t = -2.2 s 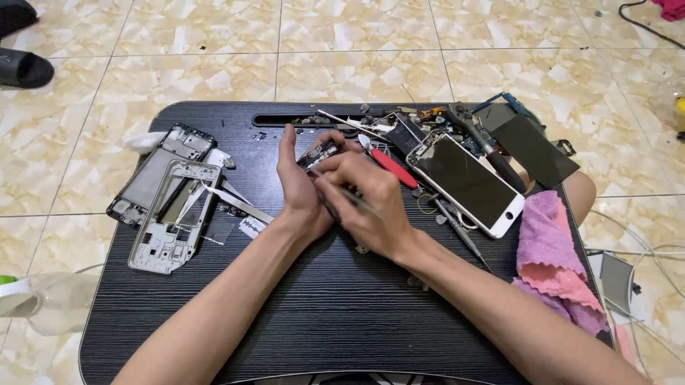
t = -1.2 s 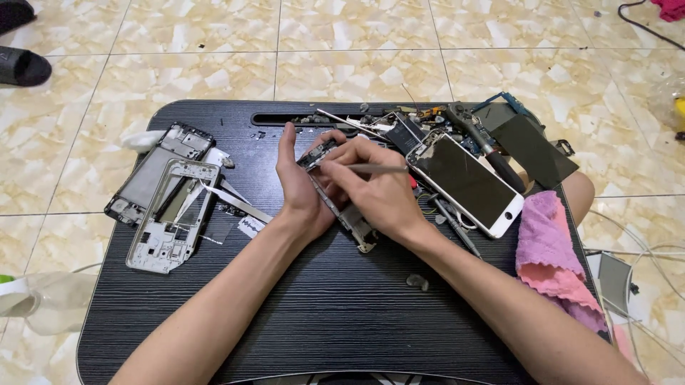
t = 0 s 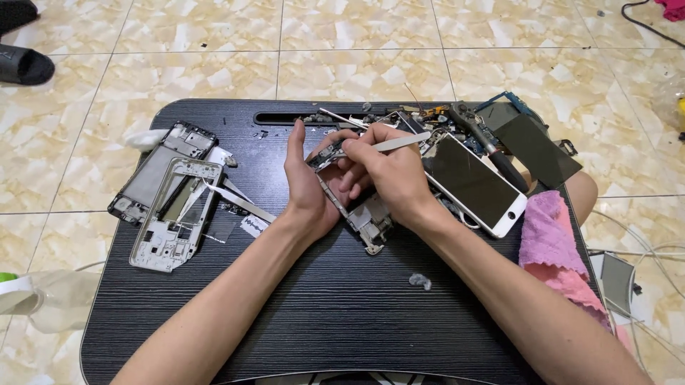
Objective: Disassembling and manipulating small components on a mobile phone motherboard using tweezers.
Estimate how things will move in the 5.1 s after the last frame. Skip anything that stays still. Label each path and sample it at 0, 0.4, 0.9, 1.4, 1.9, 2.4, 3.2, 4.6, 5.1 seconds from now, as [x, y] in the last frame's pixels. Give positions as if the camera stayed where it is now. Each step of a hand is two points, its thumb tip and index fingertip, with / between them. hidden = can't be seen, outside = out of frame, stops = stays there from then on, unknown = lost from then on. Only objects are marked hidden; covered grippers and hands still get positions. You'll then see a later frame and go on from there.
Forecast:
metal tweezers: [387, 145] [387, 148] [387, 155] [373, 180] [366, 185] [369, 181] stops
right hand: [345, 143]/[350, 159] [346, 147]/[349, 161] [342, 148]/[343, 164] [333, 161]/[334, 182] [326, 169]/[337, 180] [336, 160]/[341, 175] stops

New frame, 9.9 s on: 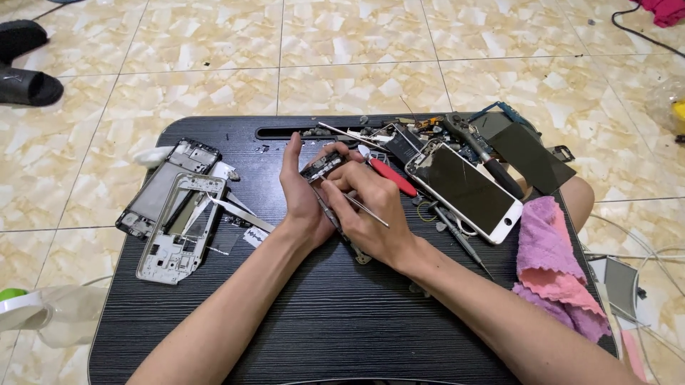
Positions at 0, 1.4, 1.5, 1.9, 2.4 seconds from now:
metal tweezers: [354, 201] [364, 191] stops
right hand: [321, 180]/[328, 194] [331, 169]/[334, 182] [329, 171]/[333, 185] [331, 170]/[334, 184] [334, 168]/[338, 184]

